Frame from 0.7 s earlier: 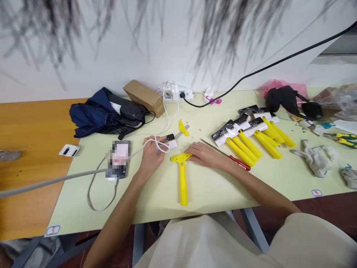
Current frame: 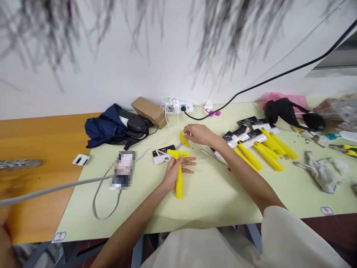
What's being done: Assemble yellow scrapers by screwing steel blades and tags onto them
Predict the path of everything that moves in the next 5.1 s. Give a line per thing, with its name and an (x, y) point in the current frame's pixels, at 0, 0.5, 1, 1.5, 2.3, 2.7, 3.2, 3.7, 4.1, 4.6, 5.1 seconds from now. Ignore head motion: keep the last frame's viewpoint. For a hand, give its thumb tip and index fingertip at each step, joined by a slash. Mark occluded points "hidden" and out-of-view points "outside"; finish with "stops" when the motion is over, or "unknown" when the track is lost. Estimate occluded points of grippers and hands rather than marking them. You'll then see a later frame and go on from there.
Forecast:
small yellow clamp plate: (184, 138) (180, 135) (188, 136) (175, 148) (177, 155) (181, 157) (183, 157) (182, 156) (177, 154) (175, 153) (174, 155)
steel scraper blade: (180, 145) (180, 145) (180, 145) (180, 145) (180, 145) (182, 142) (180, 142) (186, 141) (189, 146) (188, 150) (183, 153)
left hand: (185, 155)/(188, 157) (183, 155)/(185, 160) (182, 154)/(187, 152) (185, 157)/(189, 154) (184, 157)/(189, 157) (184, 158)/(189, 161) (184, 158)/(186, 161) (183, 157)/(185, 162) (178, 156)/(180, 158) (176, 157)/(176, 157) (176, 157)/(177, 157)
right hand: (183, 137)/(186, 137) (189, 137)/(184, 135) (191, 137)/(189, 137) (182, 146)/(185, 146) (184, 151)/(187, 151) (190, 140)/(188, 137) (184, 144)/(185, 144) (185, 142)/(189, 142) (190, 146)/(186, 147) (190, 150)/(187, 153) (186, 153)/(180, 155)

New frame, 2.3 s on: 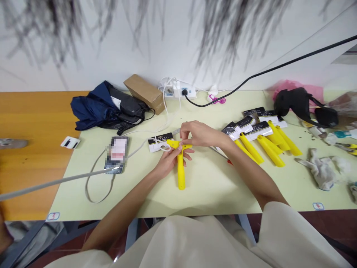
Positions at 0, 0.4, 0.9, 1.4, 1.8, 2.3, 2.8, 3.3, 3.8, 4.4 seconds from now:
yellow scraper handle: (181, 166) (179, 166) (177, 166) (176, 164) (175, 161) (176, 161) (176, 161) (176, 160) (176, 161) (177, 163)
small yellow clamp plate: (175, 144) (180, 146) (181, 146) (180, 145) (176, 142) (173, 142) (172, 144) (173, 142) (173, 142) (175, 144)
steel scraper blade: (176, 132) (181, 130) (180, 130) (186, 130) (189, 136) (187, 140) (181, 143) (185, 140) (180, 139) (175, 139)
left hand: (183, 146)/(187, 147) (183, 147)/(187, 152) (183, 148)/(184, 151) (181, 147)/(183, 151) (176, 146)/(178, 148) (173, 146)/(174, 146) (174, 146)/(174, 146) (173, 145)/(173, 145) (176, 146)/(176, 147) (180, 148)/(180, 148)
right hand: (183, 141)/(187, 140) (190, 128)/(188, 126) (183, 133)/(185, 133) (185, 131)/(189, 131) (190, 135)/(186, 137) (190, 140)/(186, 144) (185, 143)/(178, 145) (191, 141)/(182, 141) (185, 141)/(181, 143) (177, 138)/(181, 140)

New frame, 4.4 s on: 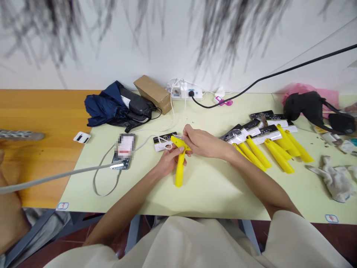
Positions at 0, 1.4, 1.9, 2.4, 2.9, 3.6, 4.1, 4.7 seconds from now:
yellow scraper handle: (181, 162) (182, 164) (182, 165) (172, 157) (176, 156) (176, 158) (179, 161) (183, 167)
steel scraper blade: (181, 138) (185, 140) (185, 142) (173, 133) (177, 132) (177, 134) (180, 137) (185, 142)
left hand: (185, 147)/(184, 147) (187, 147)/(188, 144) (188, 147)/(188, 144) (173, 136)/(174, 137) (178, 137)/(179, 139) (178, 138)/(180, 140) (182, 143)/(181, 143) (188, 151)/(185, 150)
right hand: (183, 137)/(186, 140) (190, 145)/(187, 139) (191, 149)/(192, 143) (192, 148)/(192, 143) (194, 145)/(192, 143) (194, 146)/(192, 148) (196, 148)/(193, 145) (191, 150)/(190, 148)

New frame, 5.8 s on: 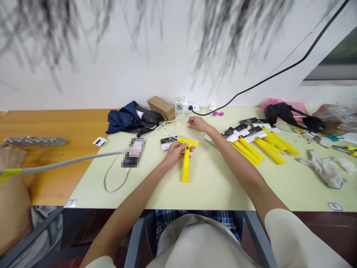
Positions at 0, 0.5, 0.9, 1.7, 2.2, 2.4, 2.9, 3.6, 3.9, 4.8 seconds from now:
left hand: (190, 144)/(189, 146) (189, 143)/(189, 146) (189, 143)/(189, 143) (190, 143)/(190, 145) (189, 142)/(189, 145) (189, 141)/(186, 138) (192, 148)/(193, 141) (188, 147)/(188, 141) (188, 146)/(184, 141) (189, 142)/(181, 139)
right hand: (189, 127)/(188, 125) (188, 125)/(186, 126) (183, 138)/(181, 139) (185, 141)/(182, 138) (185, 138)/(184, 139) (187, 136)/(186, 138) (188, 133)/(183, 130) (186, 140)/(188, 141) (188, 142)/(186, 140) (185, 134)/(187, 135)

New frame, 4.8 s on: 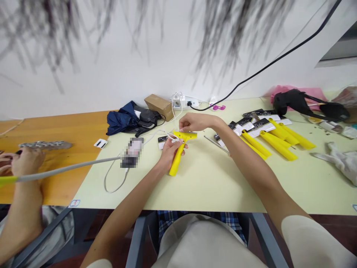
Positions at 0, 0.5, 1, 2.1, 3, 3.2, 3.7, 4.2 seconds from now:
yellow scraper handle: (178, 154) (175, 151) (172, 147) (182, 158) stops
steel scraper blade: (187, 132) (180, 128) (172, 123) (191, 138) stops
left hand: (185, 140)/(178, 137) (178, 136)/(173, 136) (173, 133)/(168, 133) (189, 143)/(185, 141) (190, 144)/(183, 143) (190, 145)/(184, 144) (190, 145)/(183, 143) (190, 145)/(186, 142)
right hand: (182, 131)/(184, 133) (177, 127)/(176, 129) (173, 130)/(170, 120) (196, 144)/(195, 139) (196, 147)/(194, 138) (197, 148)/(195, 139) stops

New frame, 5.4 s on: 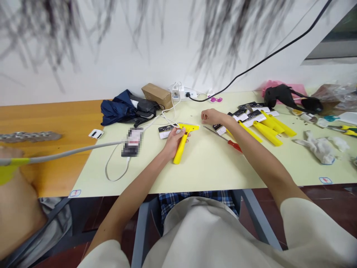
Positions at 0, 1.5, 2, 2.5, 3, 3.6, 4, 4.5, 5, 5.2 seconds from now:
right hand: (205, 122)/(203, 120) (192, 127)/(191, 127) (193, 127)/(192, 127) (194, 128)/(193, 128) (191, 130)/(191, 124) (191, 130)/(195, 127) (196, 118)/(192, 115) (197, 120)/(192, 123) (196, 120)/(195, 122) (197, 120)/(196, 122)

